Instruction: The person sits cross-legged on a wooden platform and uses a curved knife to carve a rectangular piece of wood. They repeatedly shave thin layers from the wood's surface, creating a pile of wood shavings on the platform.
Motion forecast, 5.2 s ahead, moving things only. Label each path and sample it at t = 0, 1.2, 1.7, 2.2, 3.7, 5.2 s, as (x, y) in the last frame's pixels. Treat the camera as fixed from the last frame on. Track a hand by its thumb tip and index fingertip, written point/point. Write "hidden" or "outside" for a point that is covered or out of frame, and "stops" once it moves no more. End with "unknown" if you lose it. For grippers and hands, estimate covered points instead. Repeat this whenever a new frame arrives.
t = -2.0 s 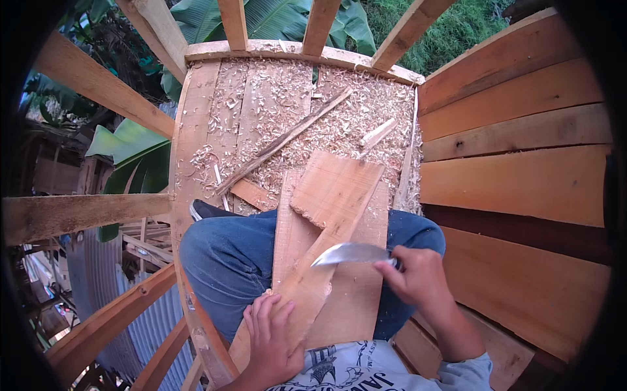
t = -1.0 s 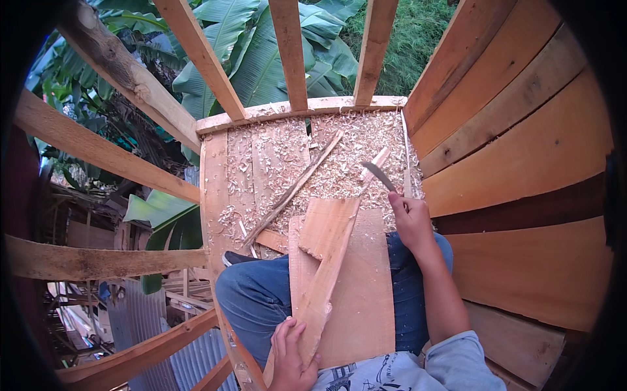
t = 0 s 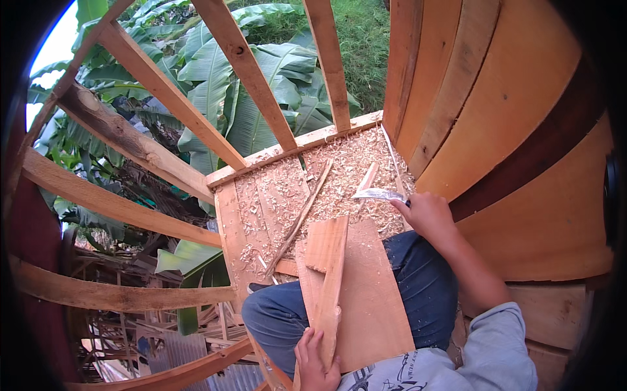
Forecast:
curved knife with black handle: (386, 195) (376, 207) (351, 261) (351, 259) (356, 217) (352, 249)
notched wooden plank: (326, 290) (325, 290) (327, 290) (327, 292) (308, 300) (330, 295)
left hand: (335, 359)/(320, 334) (336, 359)/(320, 334) (335, 360)/(319, 333) (333, 360)/(318, 333) (319, 373)/(302, 342) (330, 360)/(317, 329)
right hand: (390, 203)/(413, 212) (379, 227)/(402, 231) (362, 267)/(389, 265) (361, 266)/(389, 261) (360, 233)/(369, 231) (357, 255)/(377, 260)

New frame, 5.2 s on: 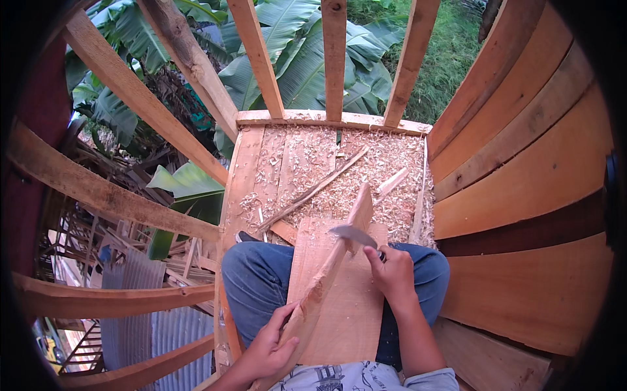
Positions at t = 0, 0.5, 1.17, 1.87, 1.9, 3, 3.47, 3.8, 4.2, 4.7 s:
curved knife with black handle: (362, 239) (354, 266) (363, 247) (358, 235) (358, 235) (341, 255) (355, 261) (394, 236) (382, 241) (364, 273)
notched wooden plank: (325, 274) (334, 279) (335, 276) (328, 268) (327, 268) (331, 273) (332, 278) (340, 277) (345, 278) (346, 284)
left hand: (299, 340)/(299, 303) (308, 348)/(305, 312) (305, 344)/(304, 308) (301, 341)/(293, 306) (301, 341)/(293, 306) (302, 347)/(293, 311) (307, 349)/(299, 313) (308, 348)/(303, 314) (313, 351)/(310, 317) (315, 353)/(314, 320)
right hand: (365, 246)/(378, 260) (356, 273)/(377, 280) (359, 262)/(375, 271) (358, 252)/(367, 262) (359, 249)/(368, 260) (349, 264)/(358, 270) (363, 269)/(379, 279) (390, 251)/(402, 267) (386, 245)/(402, 261) (364, 278)/(389, 285)

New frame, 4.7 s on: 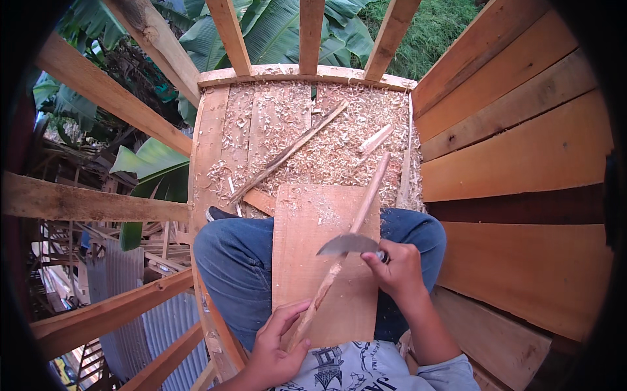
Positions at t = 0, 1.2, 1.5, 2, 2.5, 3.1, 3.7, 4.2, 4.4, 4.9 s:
curved knife with black handle: (358, 244) (393, 250) (392, 239) (381, 261) (417, 188) (379, 241) (396, 228) (396, 187) (401, 189) (373, 200)
notched wooden plank: (339, 261) (349, 270) (349, 265) (351, 267) (348, 258) (346, 258) (345, 254) (346, 251) (341, 252) (337, 250)
left hand: (312, 341)/(307, 305) (321, 350)/(323, 316) (318, 347)/(320, 314) (320, 346)/(325, 313) (315, 344)/(320, 309) (313, 342)/(316, 308) (310, 340)/(310, 306) (311, 340)/(310, 305) (307, 341)/(304, 308) (305, 340)/(298, 303)
right hand: (359, 252)/(384, 257) (404, 267)/(413, 269) (406, 242)/(413, 250) (396, 271)/(403, 272) (427, 205)/(431, 212) (396, 240)/(404, 248) (404, 244)/(409, 249) (402, 206)/(406, 213) (403, 212)/(407, 222) (386, 219)/(386, 218)

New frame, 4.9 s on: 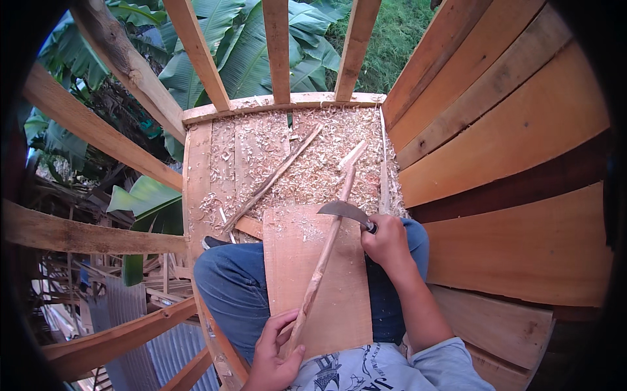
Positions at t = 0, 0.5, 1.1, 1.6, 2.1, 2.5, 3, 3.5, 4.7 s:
curved knife with black handle: (351, 212) (344, 173) (311, 246) (321, 241) (326, 205) (375, 184) (367, 262) (413, 197) (373, 248)
notched wooden plank: (321, 262) (325, 261) (301, 262) (301, 260) (300, 258) (313, 258) (335, 264) (344, 267) (341, 265)
left hand: (305, 347)/(293, 314) (304, 352)/(291, 318) (290, 343)/(274, 309) (290, 344)/(269, 309) (285, 341)/(272, 305) (293, 346)/(283, 314) (302, 354)/(308, 321) (316, 352)/(317, 321) (304, 355)/(312, 319)
right hand: (365, 227)/(365, 227) (358, 198)/(366, 204) (334, 248)/(337, 247) (337, 252)/(338, 253) (345, 217)/(348, 217) (368, 201)/(371, 217) (372, 272)/(392, 277) (415, 210)/(434, 227) (371, 260)/(401, 261)

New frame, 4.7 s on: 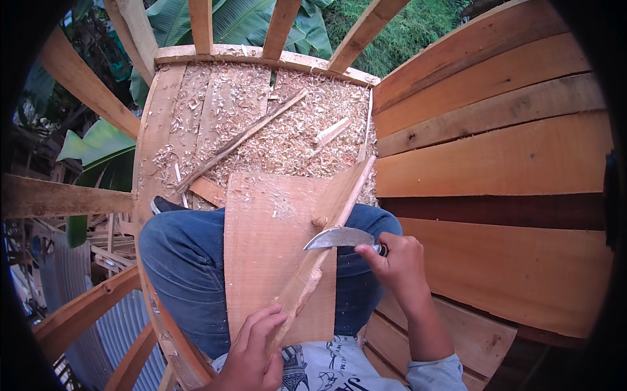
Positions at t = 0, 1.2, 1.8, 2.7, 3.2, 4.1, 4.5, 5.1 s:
curved knife with black handle: (350, 238) (363, 198) (338, 235) (391, 173) (375, 182) (393, 163) (383, 182) (333, 224)
notched wooden plank: (317, 254) (315, 251) (310, 252) (313, 253) (313, 257) (308, 249) (295, 251) (258, 254)
left hand: (269, 353)/(280, 314) (267, 352)/(276, 316) (270, 349)/(276, 314) (271, 348)/(277, 313) (269, 349)/(274, 315) (260, 346)/(265, 313) (253, 344)/(251, 297) (233, 354)/(242, 316)
right hand: (348, 251)/(376, 256) (368, 209)/(391, 226) (348, 244)/(376, 251) (393, 185)/(404, 210) (382, 194)/(400, 219) (396, 182)/(402, 204) (383, 206)/(387, 209) (336, 244)/(350, 256)

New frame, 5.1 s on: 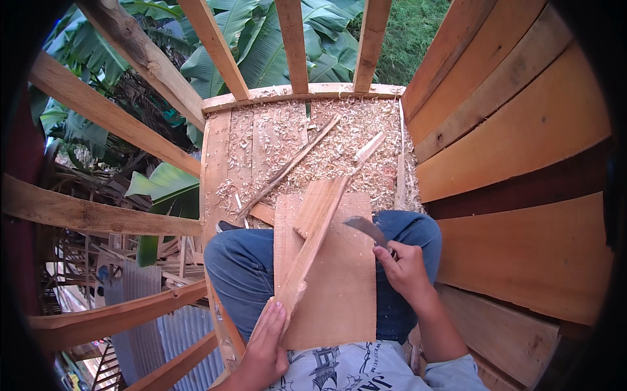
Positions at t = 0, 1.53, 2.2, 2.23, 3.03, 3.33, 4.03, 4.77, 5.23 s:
curved knife with black handle: (371, 231) (343, 278) (411, 184) (416, 179) (406, 221) (355, 262) (352, 261) (409, 187) (347, 266)
notched wooden plank: (304, 260) (320, 266) (318, 269) (319, 270) (326, 271) (323, 271) (321, 265) stops
left hand: (277, 346)/(287, 310) (295, 346)/(304, 320) (295, 348)/(302, 321) (295, 347)/(302, 321) (295, 349)/(304, 325) (298, 347)/(308, 322) (298, 346)/(306, 320) (300, 342)/(307, 314) (300, 342)/(297, 303)
right hand: (373, 248)/(390, 260) (355, 280)/(385, 282) (414, 198)/(434, 213) (417, 197)/(435, 213) (399, 241)/(427, 254) (359, 269)/(395, 270) (356, 270)/(393, 270) (418, 204)/(443, 221) (356, 273)/(390, 275)

